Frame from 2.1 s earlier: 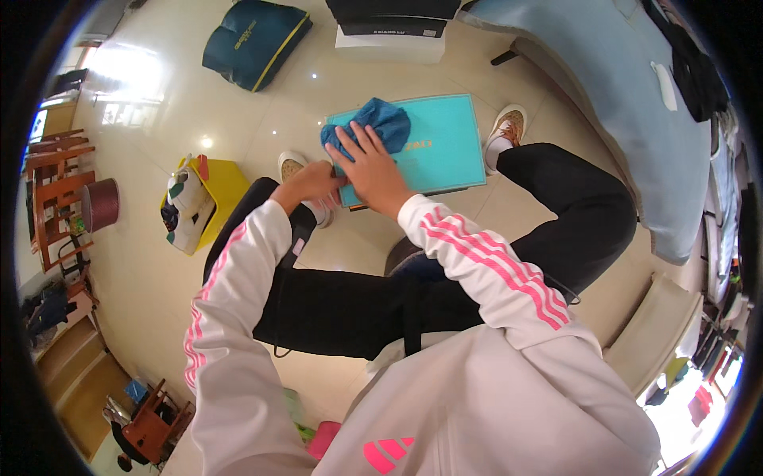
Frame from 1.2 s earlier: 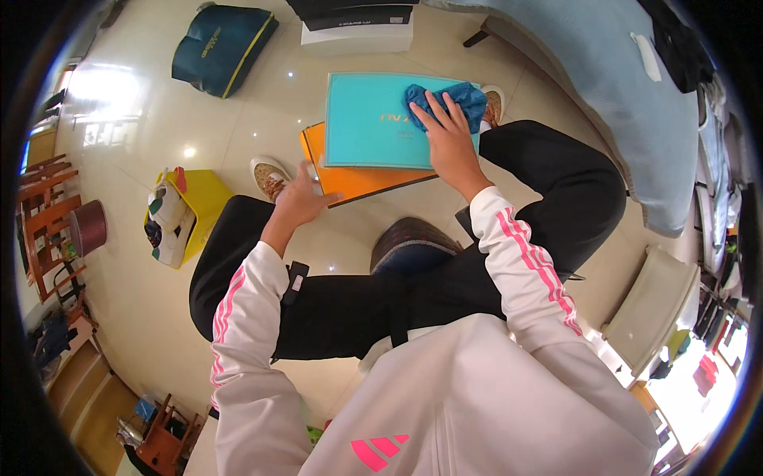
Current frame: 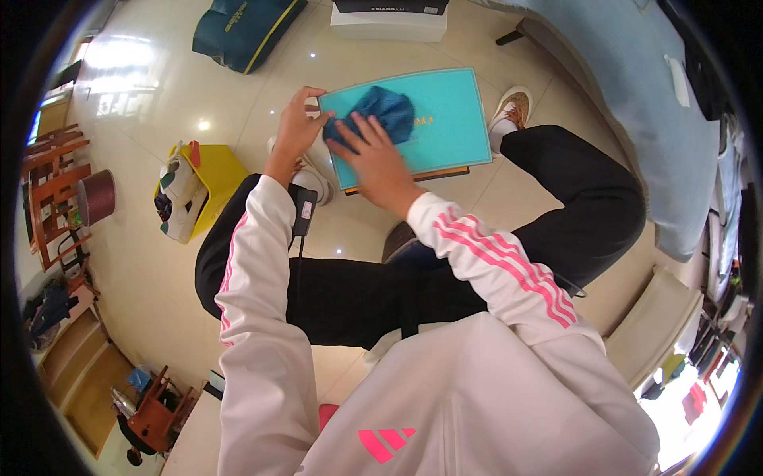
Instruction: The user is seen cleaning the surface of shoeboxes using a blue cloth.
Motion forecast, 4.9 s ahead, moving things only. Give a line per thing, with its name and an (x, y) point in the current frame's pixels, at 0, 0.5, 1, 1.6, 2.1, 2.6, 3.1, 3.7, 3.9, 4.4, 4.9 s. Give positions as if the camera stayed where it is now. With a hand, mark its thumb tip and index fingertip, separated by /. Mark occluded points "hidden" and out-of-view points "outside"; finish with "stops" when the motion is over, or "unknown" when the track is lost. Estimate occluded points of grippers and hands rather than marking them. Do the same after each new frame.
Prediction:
blue cloth: (373, 118) (455, 110) (372, 136) (464, 121) (352, 149) (460, 134) (463, 100) (450, 62) (432, 74) (440, 64) (355, 94)
left hand: (331, 113)/(322, 94) (331, 113)/(331, 90) (330, 113)/(327, 91) (333, 111)/(331, 87) (332, 113)/(330, 88) (330, 112)/(332, 89) (331, 114)/(331, 90) (330, 114)/(331, 91) (333, 115)/(332, 91) (333, 116)/(333, 92) (310, 109)/(320, 106)
right hand: (359, 166)/(332, 145) (442, 147)/(414, 120) (361, 188)/(337, 166) (456, 151)/(437, 122) (359, 197)/(331, 187) (459, 172)/(428, 152) (453, 126)/(435, 95) (447, 86)/(433, 58) (413, 106)/(385, 80) (446, 86)/(439, 56) (348, 125)/(331, 98)

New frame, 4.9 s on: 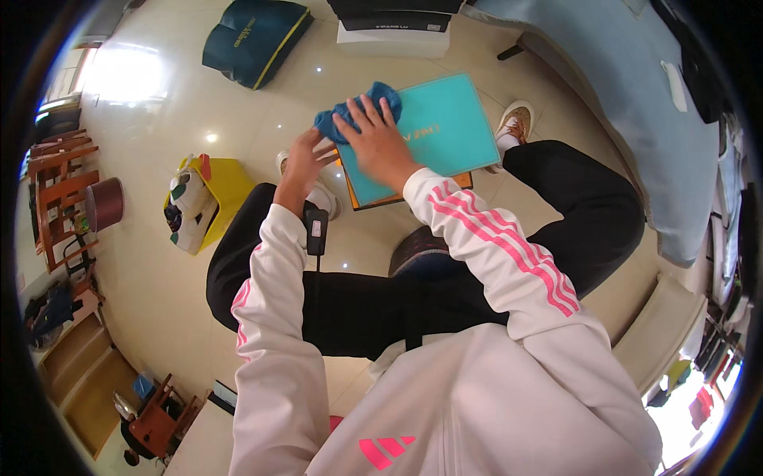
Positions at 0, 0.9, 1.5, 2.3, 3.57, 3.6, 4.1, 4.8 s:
turquoise shoebox: (417, 137) (409, 141) (403, 137) (407, 117) (404, 109) (407, 106) (404, 112) (413, 108)
blue cloth: (359, 113) (352, 150) (463, 133) (498, 119) (463, 67) (445, 68) (422, 75) (371, 103)
left hand: (315, 128)/(325, 125) (317, 125)/(317, 116) (316, 120)/(322, 113) (348, 149)/(306, 96) (366, 158)/(330, 108) (367, 158)/(331, 109) (363, 162)/(327, 117) (362, 164)/(327, 115)
right hand: (352, 143)/(335, 117) (356, 187)/(339, 175) (461, 157)/(450, 138) (505, 118)/(504, 100) (448, 91)/(436, 65) (431, 96)/(419, 68) (426, 97)/(411, 73) (390, 124)/(366, 101)

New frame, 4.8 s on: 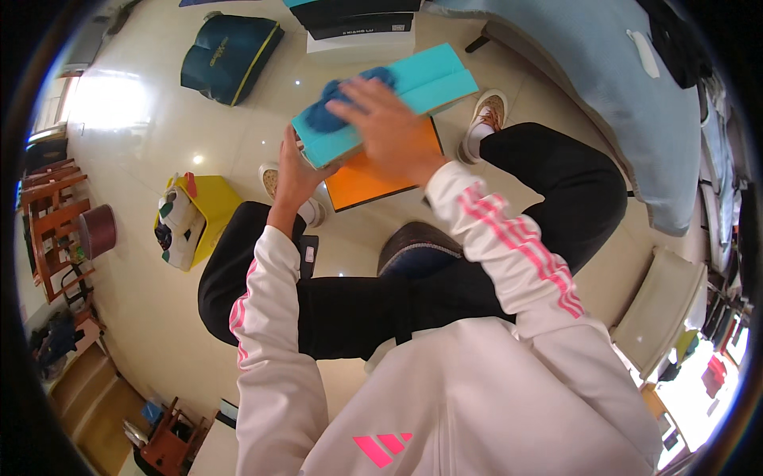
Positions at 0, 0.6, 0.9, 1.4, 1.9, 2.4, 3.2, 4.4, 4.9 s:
turquoise shoebox: (387, 102) (387, 99) (389, 97) (398, 101) (389, 102) (364, 99) (341, 115) (357, 102) (333, 115)
blue cloth: (346, 100) (320, 116) (348, 102) (492, 63) (396, 34) (307, 90) (330, 87) (443, 38) (376, 76)
left hand: (343, 162)/(306, 117) (337, 161)/(311, 120) (346, 160)/(311, 117) (354, 159)/(321, 111) (338, 174)/(311, 132) (325, 166)/(287, 117) (330, 170)/(287, 118) (341, 151)/(290, 99) (298, 166)/(277, 77)
right hand: (365, 119)/(340, 99) (321, 158)/(294, 135) (360, 135)/(338, 110) (498, 68)/(493, 56) (431, 60)/(421, 30) (327, 125)/(301, 95) (354, 110)/(328, 91) (457, 55)/(448, 37) (381, 96)/(381, 78)

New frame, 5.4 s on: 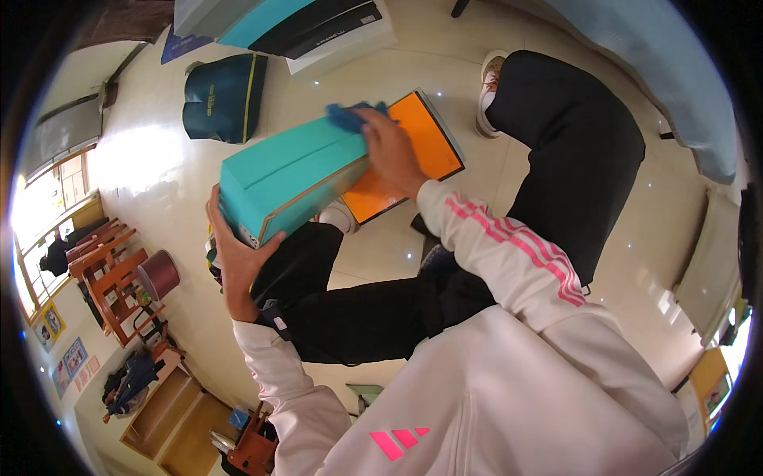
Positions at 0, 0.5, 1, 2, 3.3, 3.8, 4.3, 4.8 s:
turquoise shoebox: (296, 178) (298, 163) (295, 173) (318, 147) (329, 173) (320, 153) stops
blue cloth: (355, 117) (239, 159) (284, 136) (404, 67) (302, 107) (288, 131) (295, 210) (303, 207)
left hand: (278, 234)/(219, 185) (278, 228)/(220, 177) (278, 226)/(218, 172) (235, 184)/(255, 177) (371, 203)/(273, 164) (351, 195)/(281, 172) (356, 204)/(313, 179) (360, 199)/(297, 173)
right hand: (361, 130)/(352, 114) (276, 171)/(251, 150) (312, 157)/(294, 134) (423, 57)/(400, 48) (319, 106)/(308, 91) (323, 141)/(292, 124) (335, 231)/(296, 225) (348, 218)/(302, 217)

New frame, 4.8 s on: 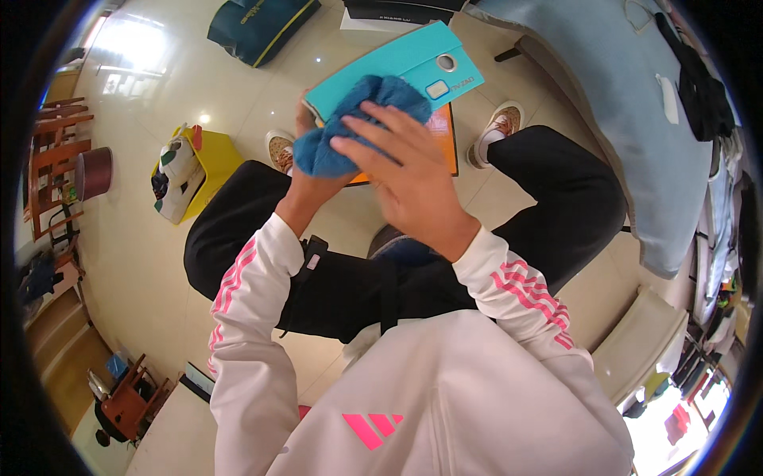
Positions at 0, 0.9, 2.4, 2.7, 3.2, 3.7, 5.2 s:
turquoise shoebox: (391, 90) (389, 85) (400, 136) (399, 141) (390, 129) (388, 124) (396, 84)
blue cloth: (355, 121) (389, 93) (415, 48) (404, 54) (467, 113) (462, 108) (424, 62)
left hand: (373, 156)/(342, 97) (374, 147)/(326, 93) (394, 202)/(362, 154) (393, 201)/(357, 149) (352, 167)/(356, 117) (356, 167)/(349, 115) (370, 162)/(337, 94)
right hand: (386, 157)/(354, 128) (409, 126)/(384, 100) (444, 60)/(432, 37) (429, 64)/(410, 43) (476, 131)/(478, 106) (472, 128)/(475, 102) (427, 93)/(414, 63)

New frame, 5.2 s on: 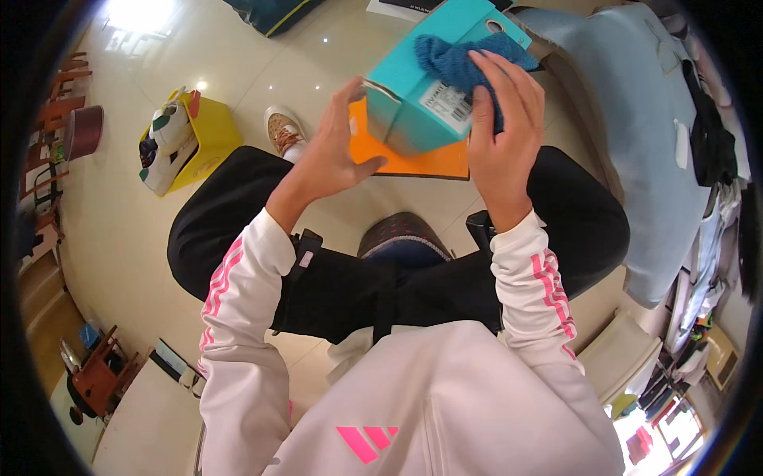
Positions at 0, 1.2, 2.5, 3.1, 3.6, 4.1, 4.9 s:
turquoise shoebox: (432, 81) (408, 64) (355, 53) (350, 56) (359, 57) (355, 50) (358, 45)
blue cloth: (471, 65) (441, 105) (331, 67) (326, 98) (415, 126) (322, 49) (370, 58)
left hand: (383, 159)/(360, 79) (373, 98)/(345, 59) (258, 70)/(266, 61) (260, 72)/(269, 66) (267, 66)/(272, 64) (269, 66)/(273, 63) (277, 66)/(280, 61)
right hand: (466, 98)/(462, 64) (431, 122)/(451, 97) (344, 91)/(329, 56) (334, 133)/(305, 114) (415, 134)/(422, 112) (335, 73)/(329, 39) (373, 80)/(377, 49)

